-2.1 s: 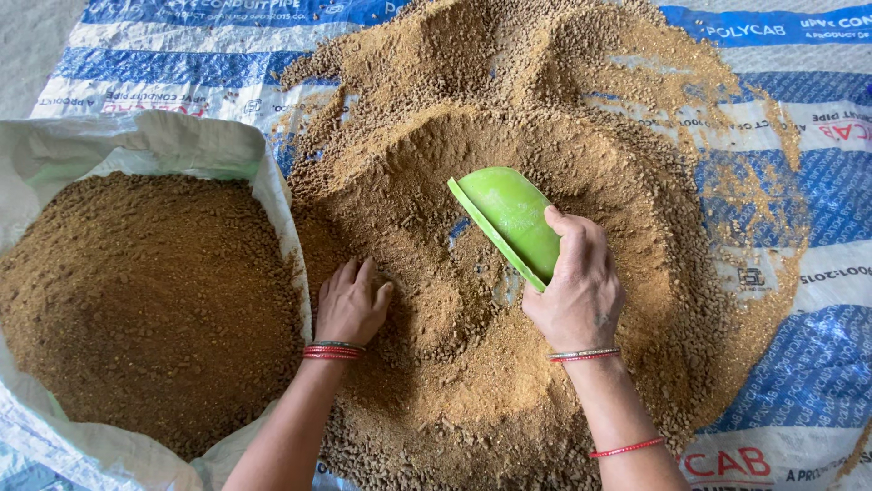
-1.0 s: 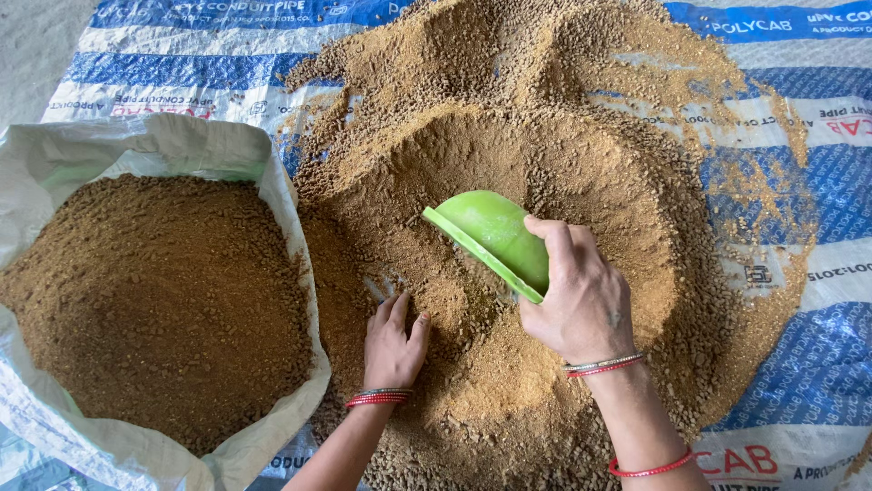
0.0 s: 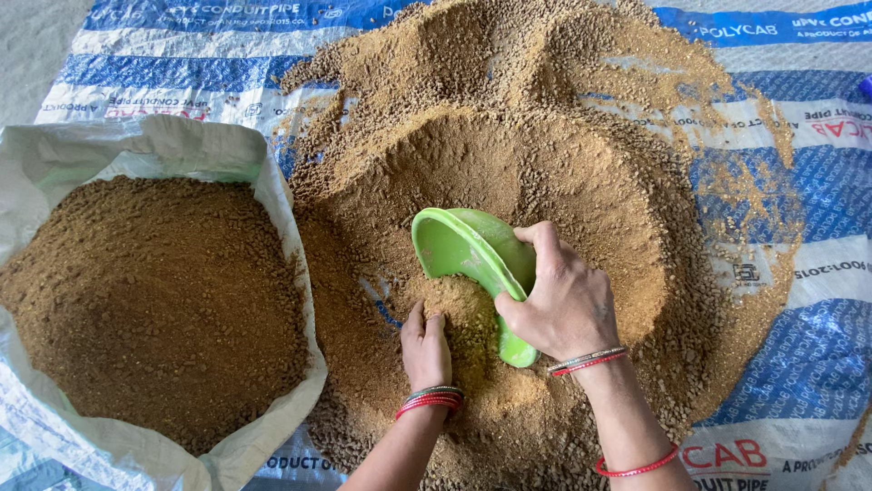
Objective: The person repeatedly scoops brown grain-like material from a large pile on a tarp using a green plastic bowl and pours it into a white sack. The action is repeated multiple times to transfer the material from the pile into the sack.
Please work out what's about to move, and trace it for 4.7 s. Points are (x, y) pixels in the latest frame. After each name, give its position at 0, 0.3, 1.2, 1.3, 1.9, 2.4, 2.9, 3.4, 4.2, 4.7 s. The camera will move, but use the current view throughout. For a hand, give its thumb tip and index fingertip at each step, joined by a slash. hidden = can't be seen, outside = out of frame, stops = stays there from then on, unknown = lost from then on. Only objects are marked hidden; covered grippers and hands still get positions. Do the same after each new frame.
green plastic bowl: (476, 273) (490, 274) (507, 262) (507, 264) (509, 274) (511, 277) (516, 274) (521, 271) (497, 268) (488, 268)
left hand: (435, 313)/(418, 298) (451, 305)/(431, 290) (428, 263)/(430, 253) (427, 271)/(432, 263) (442, 301)/(439, 288) (462, 302)/(444, 296) (498, 299)/(451, 286) (549, 294)/(506, 256) (533, 334)/(539, 304) (521, 339)/(528, 325)
right hand: (507, 289)/(527, 233) (524, 287)/(552, 239) (537, 270)/(566, 246) (537, 271)/(566, 249) (540, 274)/(568, 250) (544, 275)/(572, 247) (552, 273)/(584, 242) (569, 271)/(594, 251) (549, 267)/(572, 255) (545, 266)/(562, 241)

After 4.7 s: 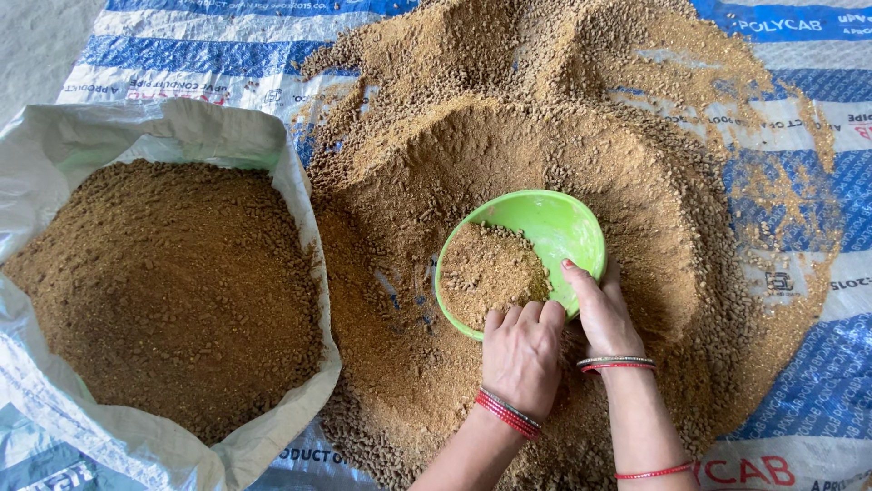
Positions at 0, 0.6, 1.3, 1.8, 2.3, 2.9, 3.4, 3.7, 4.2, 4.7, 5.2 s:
green plastic bowl: (520, 265) (414, 236) (73, 185) (243, 195) (484, 249) (533, 231) stops
white woven sack: (166, 291) (166, 291) (166, 291) (166, 291) (166, 291) (166, 291) (250, 310) (245, 327) outside (19, 286) (105, 267)
left hand: (542, 338)/(550, 324) (441, 288)/(448, 291) (190, 266)/(146, 258) (313, 275)/(316, 269) (468, 334)/(488, 281) (297, 486)/(291, 363) (342, 462)/(325, 456) (320, 450)/(307, 450) outside/(14, 480) (144, 474)/(124, 471) (331, 383)/(365, 281)
right hand: (568, 265)/(586, 240) (559, 241)/(552, 212) (446, 281)/(452, 256) (441, 293)/(439, 265) (526, 276)/(532, 260) (410, 259)/(436, 211) (353, 229)/(383, 234) (363, 222)/(388, 223) outside (247, 82)/(279, 100) (381, 207)/(391, 173)

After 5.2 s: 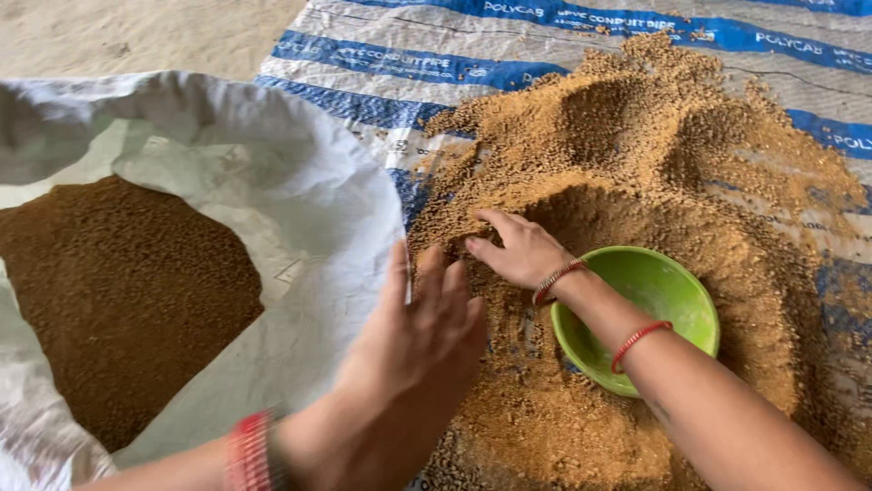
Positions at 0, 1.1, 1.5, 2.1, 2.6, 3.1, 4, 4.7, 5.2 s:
left hand: (434, 406)/(473, 312) (506, 328)/(478, 299) (577, 385)/(543, 343) (573, 360)/(574, 349) (596, 279)/(612, 277) (488, 257)/(459, 238) (539, 359)/(527, 320) (570, 357)/(576, 353) (559, 248)/(541, 265)
right hand: (474, 243)/(483, 213) (637, 320)/(658, 325) (618, 367)/(657, 351) (615, 371)/(604, 359) (645, 299)/(618, 298) (675, 312)/(735, 301) (586, 356)/(621, 330) (622, 369)/(605, 351) (677, 279)/(656, 285)

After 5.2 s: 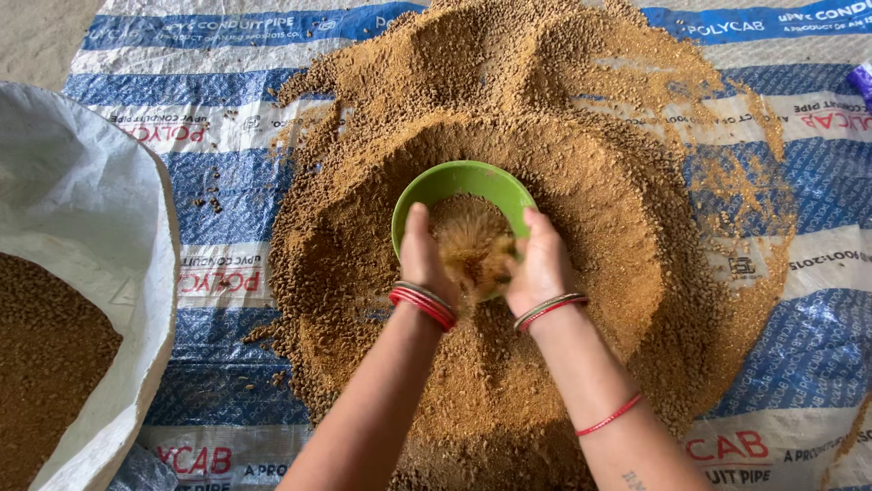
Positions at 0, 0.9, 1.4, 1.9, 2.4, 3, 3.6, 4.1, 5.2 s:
left hand: (416, 207)/(417, 227) (378, 319)/(368, 283) (451, 314)/(440, 285) (439, 316)/(460, 311) (416, 208)/(419, 220) (343, 299)/(319, 271) (428, 329)/(410, 289) (449, 314)/(451, 305) (405, 280)/(383, 248)
right hand: (529, 215)/(524, 224) (501, 299)/(531, 268) (461, 310)/(492, 277) (494, 310)/(489, 322) (533, 207)/(521, 212) (552, 289)/(595, 255) (497, 305)/(534, 277) (471, 316)/(479, 304) (520, 283)/(543, 244)

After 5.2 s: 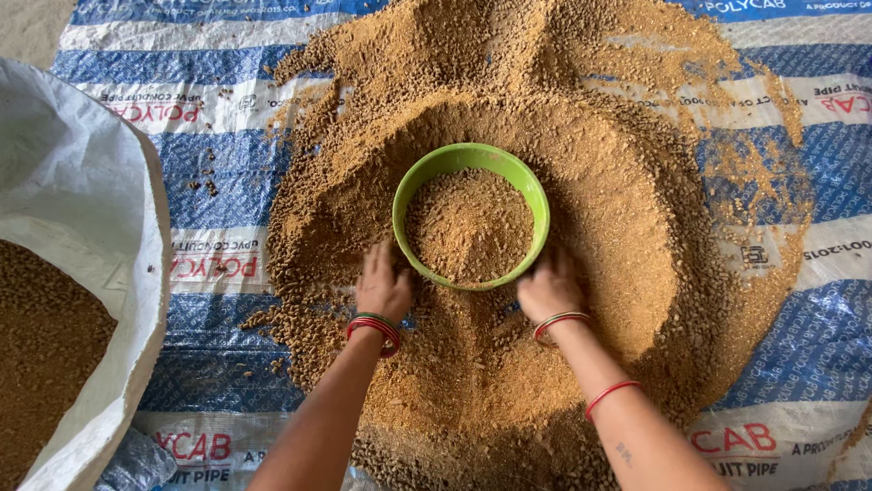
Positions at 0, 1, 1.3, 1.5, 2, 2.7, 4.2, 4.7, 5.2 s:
left hand: (404, 273)/(382, 240) (457, 319)/(453, 300) (453, 321)/(472, 309) (451, 277)/(477, 271) (375, 260)/(352, 245) (456, 321)/(447, 300) (445, 226)/(446, 207) (445, 222)/(432, 193) (454, 219)/(460, 180)
right hand: (522, 278)/(546, 237) (469, 324)/(484, 300) (488, 309)/(478, 300) (500, 280)/(483, 266) (528, 266)/(576, 242) (464, 330)/(484, 295) (489, 255)/(482, 189) (542, 233)/(527, 160) (482, 247)/(481, 185)

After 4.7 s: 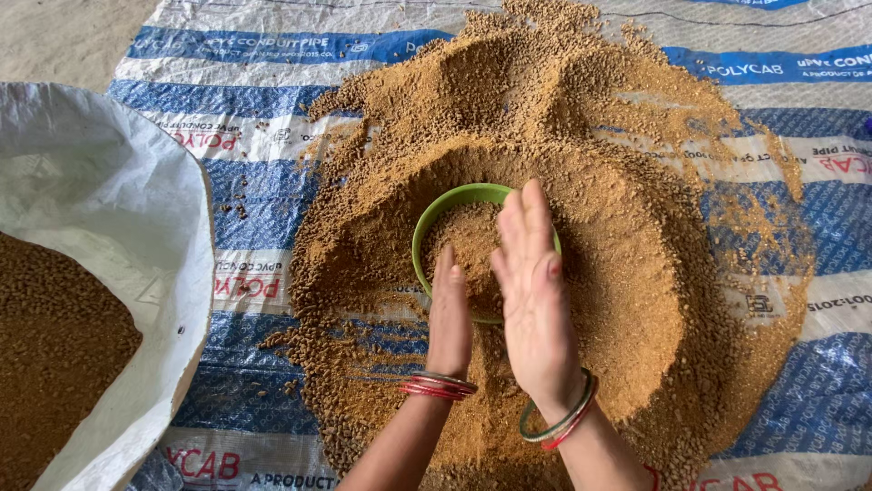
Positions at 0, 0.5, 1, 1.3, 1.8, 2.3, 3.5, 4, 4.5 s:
green plastic bowl: (485, 252) (485, 252) (485, 252) (485, 252) (483, 248) (485, 248) (480, 260) (475, 264) (435, 226)
left hand: (462, 253)/(450, 224) (471, 251)/(477, 215) (410, 246)/(406, 222) (428, 256)/(418, 232) (430, 275)/(412, 257) (427, 286)/(426, 271) (433, 292)/(428, 276) (425, 287)/(398, 264) (334, 283)/(339, 238)
right hand: (554, 270)/(541, 201) (497, 279)/(497, 220) (455, 334)/(437, 284) (455, 317)/(441, 263) (568, 251)/(576, 241) (553, 262)/(548, 262) (538, 287)/(538, 286) (541, 293)/(539, 277) (536, 232)/(526, 217)

